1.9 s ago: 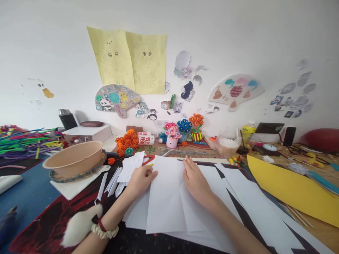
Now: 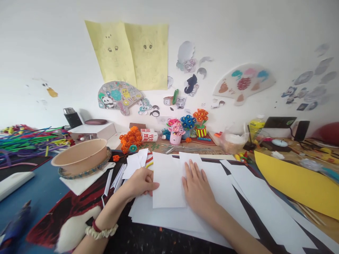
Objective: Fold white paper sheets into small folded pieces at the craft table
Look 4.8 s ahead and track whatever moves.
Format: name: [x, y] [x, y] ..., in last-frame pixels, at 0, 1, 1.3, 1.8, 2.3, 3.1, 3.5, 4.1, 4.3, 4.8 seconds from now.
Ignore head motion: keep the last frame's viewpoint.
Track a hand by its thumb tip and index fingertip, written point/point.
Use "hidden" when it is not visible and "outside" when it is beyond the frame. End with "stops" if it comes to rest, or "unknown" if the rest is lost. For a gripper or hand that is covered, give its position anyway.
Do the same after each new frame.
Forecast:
creased white paper sheet: [179, 181] [170, 168] [166, 162] [178, 169] [176, 179] [175, 180] [173, 179] stops
left hand: [159, 185]/[148, 185] [166, 165]/[163, 169] [158, 162]/[158, 166] [155, 177]/[175, 160] [177, 174]/[171, 160] [176, 175]/[171, 165] [175, 175]/[171, 165] [175, 174]/[171, 171] stops
right hand: [184, 178]/[185, 164] [185, 174]/[180, 174] [183, 169]/[175, 165] [191, 161]/[176, 162] [180, 171]/[185, 181] [189, 165]/[193, 180] [186, 167]/[192, 180] stops

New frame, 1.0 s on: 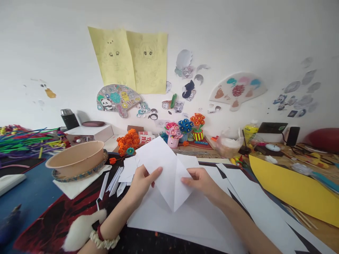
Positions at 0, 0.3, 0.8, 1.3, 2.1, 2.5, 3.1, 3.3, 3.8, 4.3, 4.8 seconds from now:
creased white paper sheet: [167, 171] [164, 166] [176, 173] [174, 182] [172, 184] [170, 183] stops
left hand: [163, 168]/[161, 172] [156, 165]/[156, 169] [152, 180]/[173, 163] [175, 177]/[169, 164] [173, 178]/[169, 168] [173, 178]/[169, 169] [173, 178]/[169, 175] [173, 178]/[169, 174] [172, 179]/[167, 174] [173, 179]/[167, 174] [172, 176]/[168, 172]
right hand: [182, 178]/[177, 178] [180, 173]/[173, 168] [189, 164]/[174, 166] [178, 174]/[182, 185] [186, 169]/[190, 184] [184, 170]/[189, 184] [184, 169]/[189, 185] [184, 169]/[189, 185] [184, 170]/[190, 186] [184, 171]/[188, 186] [183, 172]/[188, 188]

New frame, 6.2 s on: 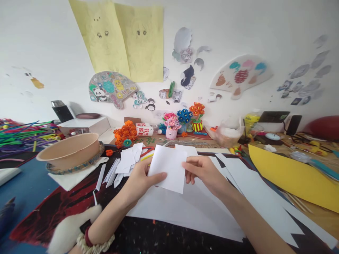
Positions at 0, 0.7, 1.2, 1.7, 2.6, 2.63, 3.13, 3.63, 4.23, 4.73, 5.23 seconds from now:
creased white paper sheet: [168, 169] [166, 165] [169, 169] [166, 177] [174, 168] [175, 165] [165, 179] [166, 175] [164, 180] [168, 175] [172, 174]
left hand: [170, 173]/[168, 167] [168, 171]/[166, 163] [169, 169]/[168, 165] [173, 175]/[171, 164] [157, 160]/[153, 168] [155, 159]/[152, 166] [165, 168]/[159, 171] [153, 156]/[150, 169] [153, 157]/[145, 172] [159, 160]/[153, 178] [168, 177]/[162, 184]
right hand: [180, 164]/[186, 175] [176, 175]/[183, 185] [178, 168]/[187, 180] [175, 176]/[187, 187] [183, 167]/[192, 179] [184, 165]/[193, 178] [175, 178]/[185, 188] [176, 176]/[186, 185] [174, 180]/[184, 190] [177, 175]/[188, 184] [181, 170]/[192, 181]

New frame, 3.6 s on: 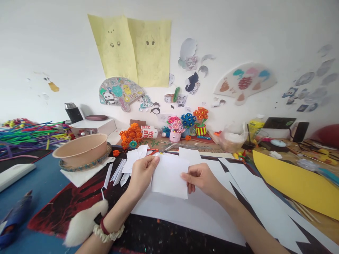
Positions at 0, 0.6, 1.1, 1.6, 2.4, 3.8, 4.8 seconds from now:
creased white paper sheet: [171, 176] [169, 180] [173, 176] [177, 175] [180, 169] [175, 173] [178, 204]
left hand: [159, 157]/[156, 169] [159, 158]/[151, 172] [165, 160]/[158, 177] [173, 177]/[167, 184] [173, 179]/[163, 187] [162, 162]/[158, 172] [174, 182]/[174, 183]
right hand: [180, 176]/[190, 186] [179, 180]/[188, 190] [182, 175]/[192, 185] [186, 171]/[196, 183] [190, 166]/[200, 178] [186, 183]/[187, 190] [177, 182]/[179, 185]

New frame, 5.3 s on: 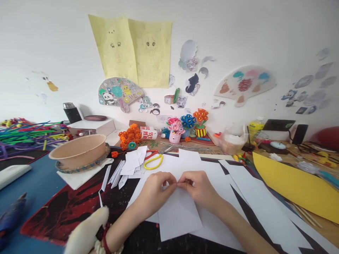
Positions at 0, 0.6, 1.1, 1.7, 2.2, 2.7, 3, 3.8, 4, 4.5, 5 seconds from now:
creased white paper sheet: [179, 210] [185, 206] [184, 188] [181, 219] [172, 208] [169, 187] [177, 199] [179, 216] [185, 201] [179, 193] [181, 223]
left hand: [174, 185]/[177, 188] [172, 183]/[175, 189] [169, 169]/[170, 174] [180, 184]/[179, 192] [173, 174]/[169, 185] [163, 165]/[162, 172] [171, 178]/[172, 182] [171, 189]/[171, 199] [167, 188]/[166, 198] [171, 171]/[167, 182] [183, 187]/[176, 198]
right hand: [179, 183]/[181, 190] [187, 178]/[187, 184] [189, 171]/[192, 175] [184, 190]/[188, 195] [188, 187]/[191, 193] [187, 169]/[189, 178] [180, 178]/[187, 187] [182, 186]/[182, 196] [191, 175]/[192, 184] [187, 171]/[193, 182] [186, 194]/[193, 200]

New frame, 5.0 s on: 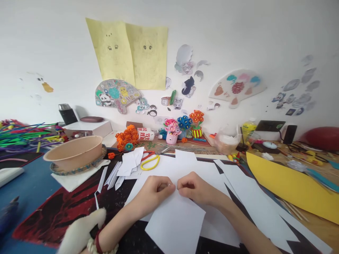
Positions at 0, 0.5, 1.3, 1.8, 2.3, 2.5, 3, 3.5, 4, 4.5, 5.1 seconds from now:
creased white paper sheet: [176, 221] [164, 203] [184, 197] [186, 213] [191, 186] [201, 174] [178, 179] [167, 171] [170, 185] [170, 188] [171, 191]
left hand: [178, 186]/[172, 197] [165, 171]/[157, 182] [172, 185]/[169, 193] [172, 189]/[170, 197] [171, 193]/[169, 199] [172, 184]/[172, 191] [162, 171]/[162, 181] [166, 178]/[171, 169] [175, 184]/[179, 173] [178, 183]/[180, 175] [177, 182]/[176, 177]
right hand: [182, 193]/[188, 198] [186, 187]/[189, 194] [179, 174]/[182, 179] [172, 185]/[176, 190] [191, 161]/[193, 169] [201, 153]/[201, 161] [186, 166]/[185, 174] [179, 168]/[178, 177] [175, 176]/[178, 183] [176, 178]/[181, 184] [176, 178]/[177, 185]

